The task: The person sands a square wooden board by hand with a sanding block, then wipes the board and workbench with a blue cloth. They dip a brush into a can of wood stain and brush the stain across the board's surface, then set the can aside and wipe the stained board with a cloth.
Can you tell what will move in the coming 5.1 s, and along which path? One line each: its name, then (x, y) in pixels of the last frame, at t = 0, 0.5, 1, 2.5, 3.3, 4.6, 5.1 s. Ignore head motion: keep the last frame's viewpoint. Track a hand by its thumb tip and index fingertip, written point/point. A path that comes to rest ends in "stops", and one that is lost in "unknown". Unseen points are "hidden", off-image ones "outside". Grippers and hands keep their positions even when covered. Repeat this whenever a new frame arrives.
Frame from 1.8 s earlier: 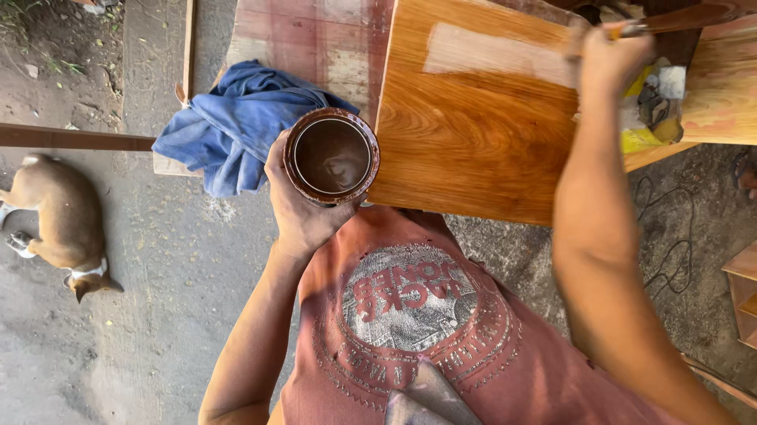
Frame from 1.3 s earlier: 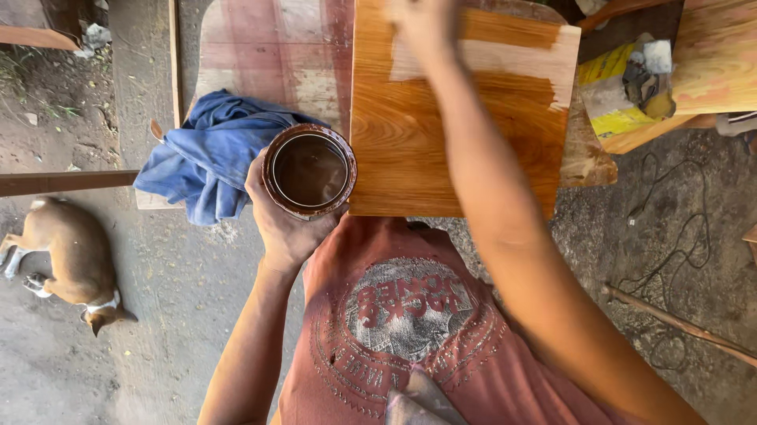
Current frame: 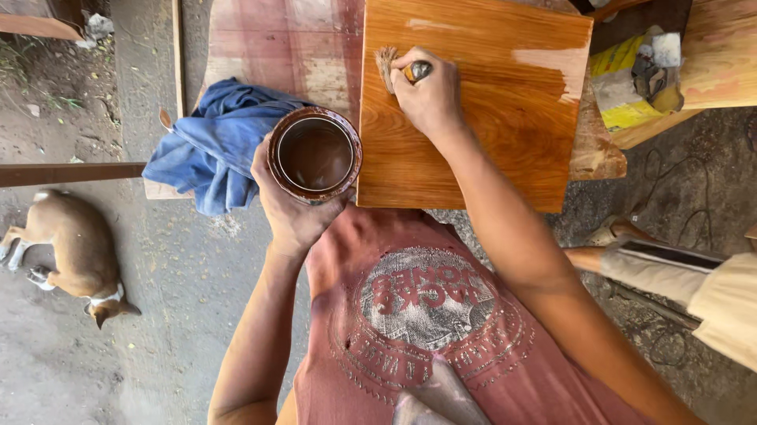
can of wood stain: (315, 153) (308, 158) (301, 165) (356, 153) (368, 147) (351, 160) (329, 41)
paintbrush with yellow and black handle: (405, 71) (466, 8) outside (563, 34) hidden hidden (482, 116)
left hand: (353, 189)/(271, 137) (347, 190)/(264, 142) (343, 195)/(259, 147) (381, 192)/(316, 128) (392, 187)/(326, 123) (379, 197)/(308, 139) (362, 92)/(275, 27)
right hand: (428, 61)/(433, 63) (461, 2)/outside (379, 15)/(380, 5) (562, 31)/(557, 39) unknown

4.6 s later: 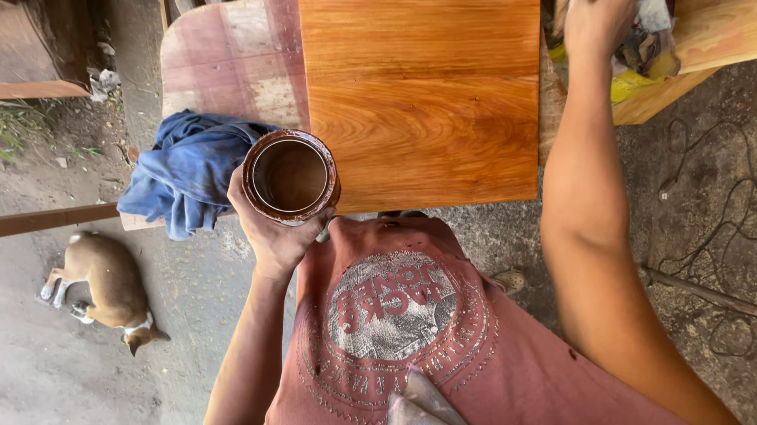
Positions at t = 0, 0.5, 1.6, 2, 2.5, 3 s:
can of wood stain: (290, 175) (255, 64) (244, 64) stops
paintbrush with yellow and black handle: hidden (442, 113) (487, 187) (504, 215) (332, 163) hidden
left hand: (331, 208)/(252, 160) (305, 108)/(207, 59) (304, 153)/(232, 126) (328, 233)/(310, 208) (338, 239)/(325, 210) (327, 238)/(312, 215)

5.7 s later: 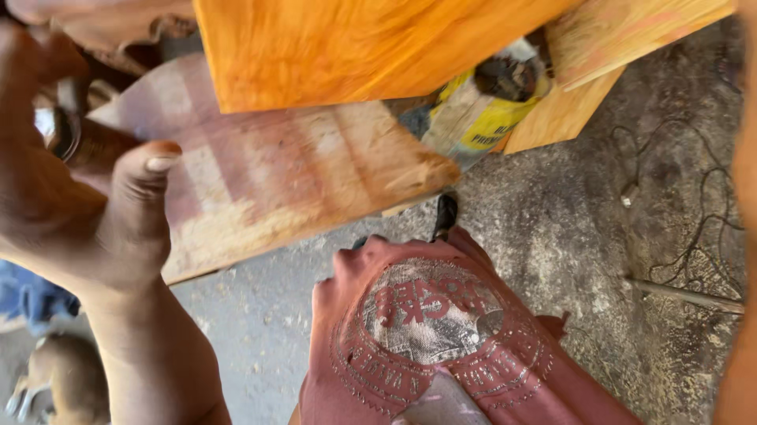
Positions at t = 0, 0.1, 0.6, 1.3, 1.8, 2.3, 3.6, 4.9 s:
orange-stained wooden board: hidden (432, 7) outside outside outside outside outside hidden
pale wooden board with pink filler patches: (627, 33) (627, 33) (627, 33) (627, 33) (627, 33) (627, 33) outside (647, 79)
left hand: (189, 153)/(86, 77) (248, 123)/(162, 52) (585, 20)/outside (600, 10)/outside (564, 41)/(539, 12) (566, 38)/(546, 11) (573, 71)/(558, 46) (496, 217)/(457, 196)

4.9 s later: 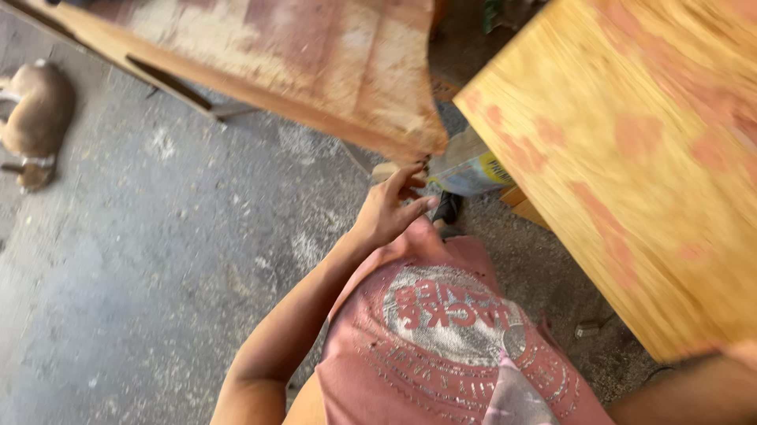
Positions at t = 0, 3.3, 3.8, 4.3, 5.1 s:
pale wooden board with pink filler patches: (639, 165) (331, 43) (349, 41) (349, 41) (353, 63)
right hand: (735, 258)/outside (417, 34)/(430, 20) unknown

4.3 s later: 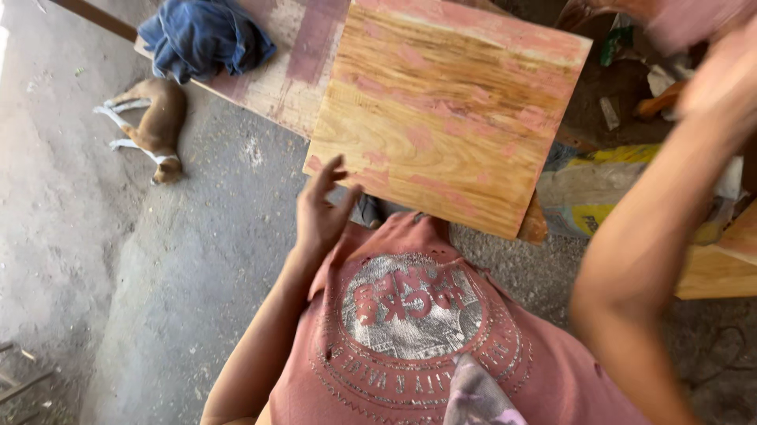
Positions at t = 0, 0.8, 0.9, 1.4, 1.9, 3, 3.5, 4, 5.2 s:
pale wooden board with pink filler patches: (447, 112) (446, 128) (450, 137) (438, 148) (436, 118) (427, 43) (419, 37) (471, 120) (465, 150)
folded piece of sandpaper: hidden (418, 211) (447, 229) (356, 171) (337, 203) (382, 285) (405, 279) (218, 57) (157, 91)
left hand: (360, 189)/(340, 155) (375, 204)/(386, 173) (358, 166)/(366, 133) (394, 116)/(398, 71) (367, 177)/(386, 114) outside outside (270, 67)/(268, 42) (271, 103)/(265, 80)

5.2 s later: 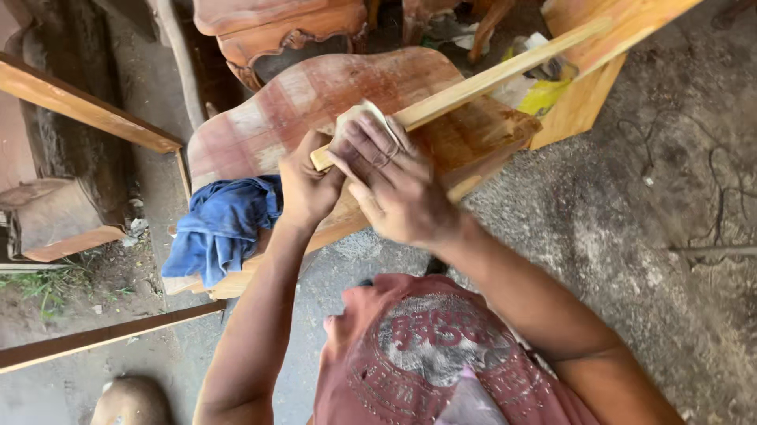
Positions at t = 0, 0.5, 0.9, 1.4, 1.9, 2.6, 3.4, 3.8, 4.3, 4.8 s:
pale wooden board with pink filler patches: (464, 94) (463, 125) (449, 170) (406, 171) (398, 192) (397, 176) (404, 172) (400, 175) (403, 180) (404, 181)
folded piece of sandpaper: (364, 125) (530, 85) (551, 188) (538, 197) (523, 196) (512, 189) (524, 184) (515, 185) (454, 207) (492, 191)
left hand: (353, 160)/(338, 149) (361, 188)/(348, 174) (392, 244)/(399, 221) (370, 250)/(373, 208) (353, 188)/(345, 164) stops
right hand: (378, 151)/(365, 134) (519, 111)/(525, 84) (545, 190)/(541, 177) (522, 198)/(521, 187) (494, 199)/(496, 181) (489, 193)/(488, 190) (497, 192)/(489, 196) (493, 190)/(493, 188) (441, 221)/(436, 207) (480, 201)/(476, 176)

